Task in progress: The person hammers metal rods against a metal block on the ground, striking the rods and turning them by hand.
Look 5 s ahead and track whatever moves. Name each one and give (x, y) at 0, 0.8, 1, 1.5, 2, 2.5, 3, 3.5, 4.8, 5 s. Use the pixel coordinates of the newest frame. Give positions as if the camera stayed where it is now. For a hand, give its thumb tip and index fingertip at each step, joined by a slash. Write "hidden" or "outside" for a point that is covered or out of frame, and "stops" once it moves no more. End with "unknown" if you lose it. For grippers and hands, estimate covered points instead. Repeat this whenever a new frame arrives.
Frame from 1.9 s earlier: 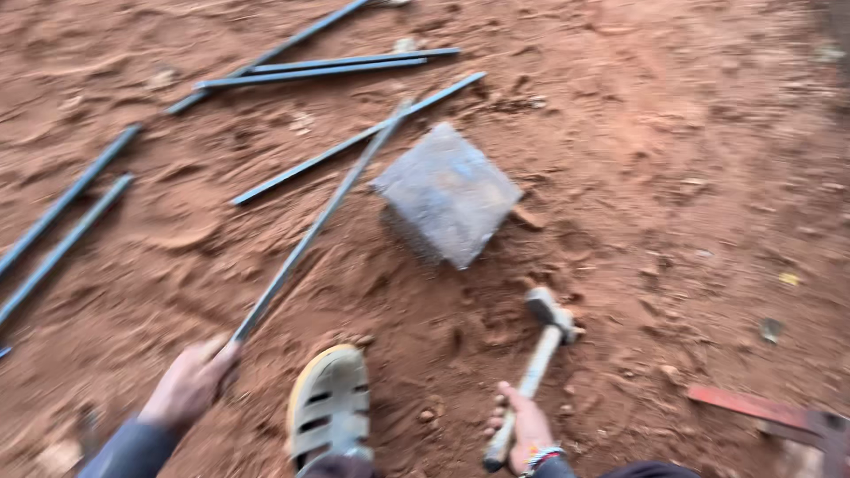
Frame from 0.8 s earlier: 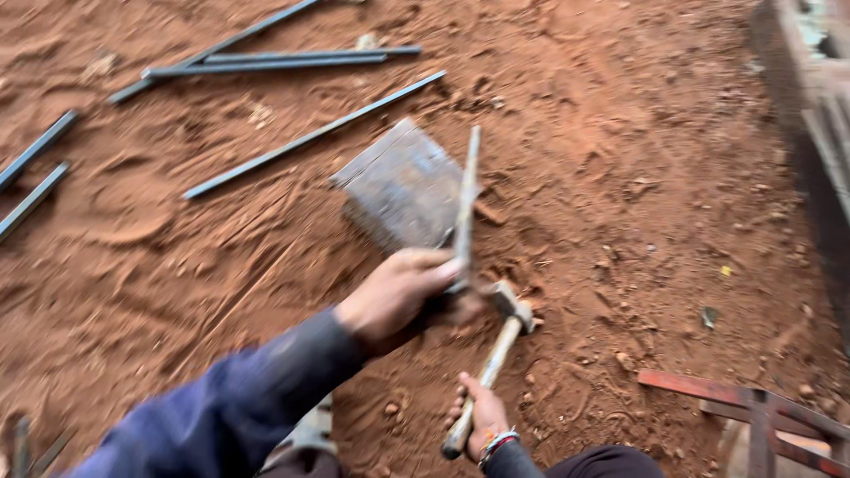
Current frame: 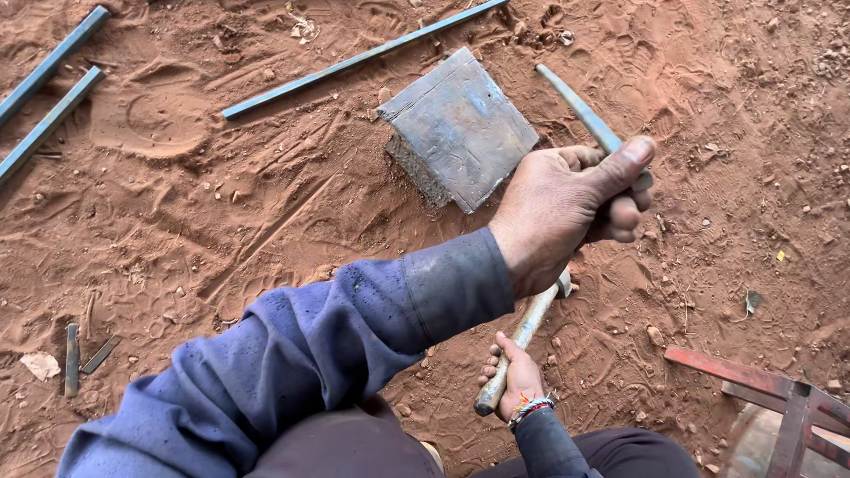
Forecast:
square metal rod: (591, 119) (581, 125) (577, 124) (582, 123) (566, 123) (473, 135) (525, 77) (512, 85) (453, 154) (430, 166)
hammer with wooden handle: (529, 327) (526, 330) (526, 330) (525, 334) (528, 332) (540, 323) (741, 183) (569, 130) (581, 136) (602, 112)
left hand: (638, 148)/(642, 186) (634, 149)/(637, 189) (630, 148)/(636, 182) (623, 146)/(650, 179) (599, 151)/(611, 182) (378, 204)/(383, 225) (448, 137)/(427, 161) (435, 141)/(408, 162) (349, 250)/(332, 275) (327, 266)/(309, 294)
right hand: (502, 334)/(498, 350) (502, 335)/(499, 351) (502, 335)/(499, 351) (502, 335)/(499, 351) (501, 338)/(499, 354) (508, 339)/(506, 351) (606, 295)/(613, 275) (556, 228)/(549, 240) (583, 220)/(567, 227) (601, 215)/(575, 232)

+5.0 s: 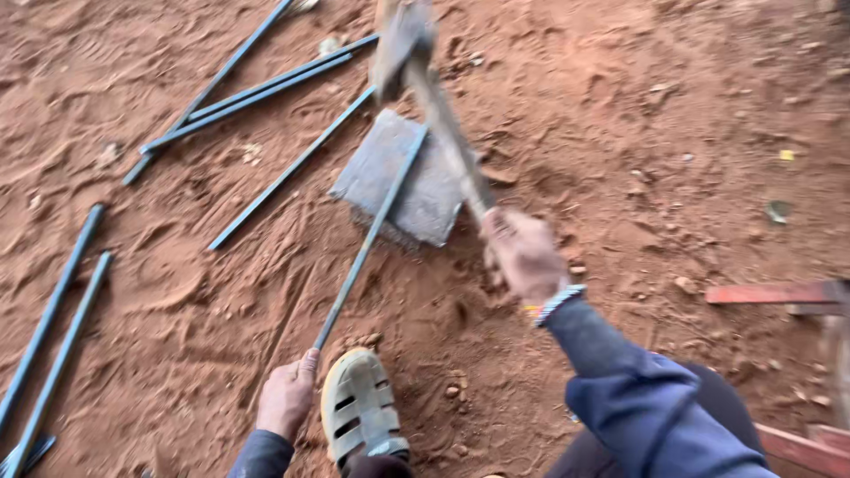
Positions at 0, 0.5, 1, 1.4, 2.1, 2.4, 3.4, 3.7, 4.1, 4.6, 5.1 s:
square metal rod: (372, 232) (351, 264) (403, 198) (443, 139) (433, 132) (424, 145) (399, 156) (400, 172) (376, 204) (353, 243) (341, 299)
hammer with wooden handle: (449, 141) (469, 211) (520, 340) (521, 339) (515, 341) (515, 345) (433, 192) (505, 108) (465, 147) (475, 99) (448, 120)
left hand: (313, 354)/(309, 384) (299, 392)/(299, 413) (401, 293)/(401, 309) (470, 160)/(501, 189) (459, 144)/(495, 167) (452, 172)/(477, 196) (359, 228)/(354, 255) (343, 271)/(346, 285) (310, 319)/(309, 347) (279, 388)/(274, 422) (272, 441)/(272, 470)
right hand: (488, 220)/(486, 241) (498, 288)/(480, 302) (516, 372)/(503, 389) (518, 373)/(505, 386) (513, 370)/(500, 386) (513, 368)/(499, 383) (458, 235)/(459, 248) (495, 209)/(488, 226) (480, 227)/(475, 247) (486, 203)/(481, 223) (477, 218)/(472, 234)

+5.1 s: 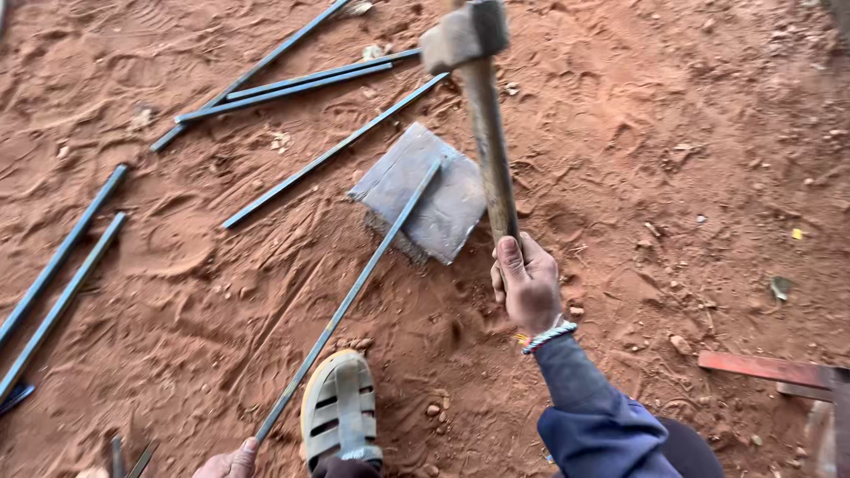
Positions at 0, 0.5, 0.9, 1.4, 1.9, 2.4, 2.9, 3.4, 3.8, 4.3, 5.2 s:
square metal rod: (348, 300) (409, 219) (466, 172) (514, 134) (510, 133) (475, 169) (404, 253) (361, 283) (355, 305) (438, 199) (491, 143)
hammer with wooden handle: (490, 146) (522, 321) (536, 350) (526, 355) (522, 351) (528, 354) (660, 194) (474, 166) (467, 201) (522, 352) (516, 354)
left hand: (258, 431)/(253, 460) (331, 336)/(318, 342) (456, 244)/(437, 269) (538, 150)/(566, 173) (529, 150)/(557, 171) (481, 228)/(479, 245) (322, 369)/(314, 402) (275, 415)/(277, 449) (272, 430)/(274, 455) (406, 292)/(391, 304) (512, 147)/(546, 171)
right hand: (504, 245)/(494, 259) (509, 357)/(501, 375) (519, 375)/(513, 389) (511, 377)/(504, 390) (507, 375)/(500, 390) (515, 373)/(505, 384) (581, 313)/(581, 303) (493, 241)/(486, 261) (487, 259)/(485, 275) (502, 373)/(496, 388) (502, 376)/(494, 392)

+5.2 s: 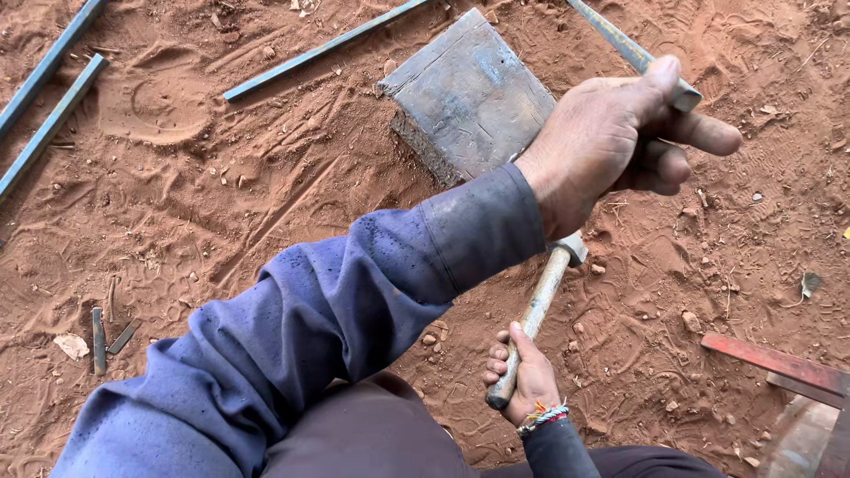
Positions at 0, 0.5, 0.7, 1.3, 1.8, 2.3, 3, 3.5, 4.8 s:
square metal rod: (630, 49) (583, 78) (517, 99) (503, 94) (454, 141) (388, 201) (413, 177) (549, 100) (693, 24)
hammer with wooden handle: (538, 308) (539, 309) (549, 308) (582, 119) (548, 136) (549, 139) (606, 236) (579, 306) (567, 303)
left hand: (663, 62)/(693, 109) (596, 106)/(601, 151) (477, 186)/(476, 205) (416, 168)/(410, 199) (354, 232)/(350, 264) (296, 286)/(304, 309) (325, 278)/(321, 288) (482, 204)/(463, 219) (701, 80)/(727, 97)
right hand: (517, 326)/(505, 340) (533, 323)/(512, 332) (519, 328)/(520, 333) (559, 193)/(561, 196) (551, 195)/(553, 200) (546, 196)/(548, 224) (590, 287)/(565, 305) (544, 329)/(546, 346) (540, 324)/(542, 338)

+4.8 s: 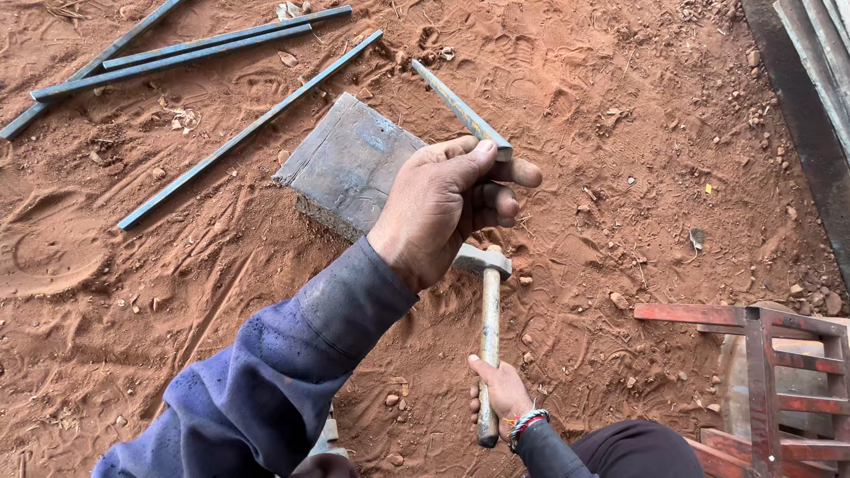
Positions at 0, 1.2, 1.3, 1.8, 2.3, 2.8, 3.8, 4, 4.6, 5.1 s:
square metal rod: (461, 109) (378, 166) (374, 162) (402, 116) (411, 102) (394, 133) (327, 223) (322, 236) (367, 194) (463, 128)
hammer with wooden handle: (490, 329) (502, 327) (501, 327) (498, 332) (538, 122) (474, 87) (441, 113) (421, 201) (483, 334) (485, 337)
left hand: (483, 145)/(506, 153) (321, 287)/(322, 296) (319, 288)/(309, 296) (360, 208)/(346, 216) (350, 191)/(348, 196) (334, 222)/(331, 230) (245, 364)/(221, 377) (236, 392)/(210, 400) (341, 304)/(312, 315) (520, 186)/(479, 180)
right hand: (472, 357)/(479, 369) (480, 355)/(487, 369) (483, 355)/(489, 369) (475, 366)/(484, 371) (494, 246)/(481, 251) (475, 213)/(465, 226) (455, 232)/(447, 244) (444, 256)/(441, 275) (485, 359)/(475, 382) (481, 360)/(469, 381)

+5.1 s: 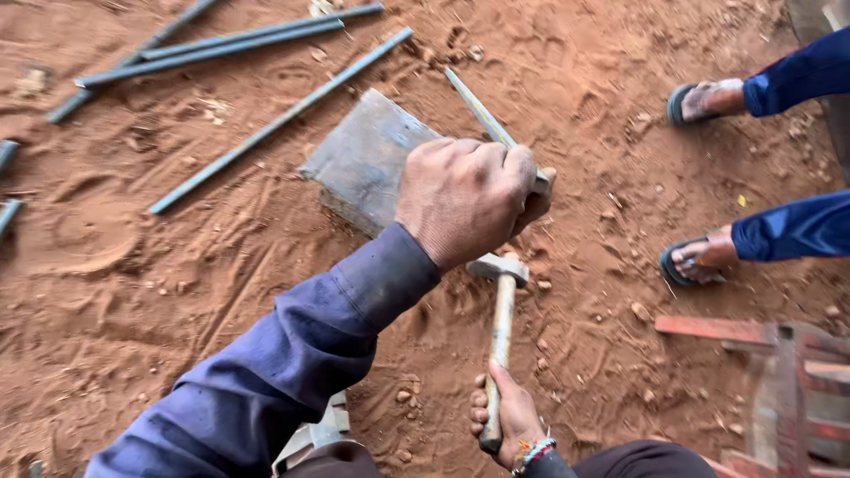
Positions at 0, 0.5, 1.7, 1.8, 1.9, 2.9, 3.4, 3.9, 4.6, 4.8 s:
square metal rod: (491, 126) (490, 120) (460, 112) (456, 116) (449, 119) (389, 143) (386, 157) (376, 180) (444, 122) (443, 119)
hammer with wooden handle: (501, 340) (500, 340) (503, 340) (501, 338) (501, 337) (550, 131) (490, 113) (482, 310) (490, 333) (488, 332)
left hand: (547, 188)/(505, 180) (544, 173)/(506, 166) (514, 171)/(482, 163) (503, 173)/(473, 166) (488, 173)/(463, 173) (326, 238)/(320, 263) (317, 258)/(310, 283) (317, 288)/(306, 293) (508, 163)/(479, 59) (508, 157)/(477, 52)
right hand: (496, 363)/(483, 384) (498, 364)/(482, 384) (499, 362)/(484, 384) (499, 361)/(484, 383) (499, 361)/(484, 384) (493, 262)/(491, 258) (478, 228)/(470, 238) (475, 347)/(468, 371) (485, 363)/(475, 383) (482, 361)/(474, 382)

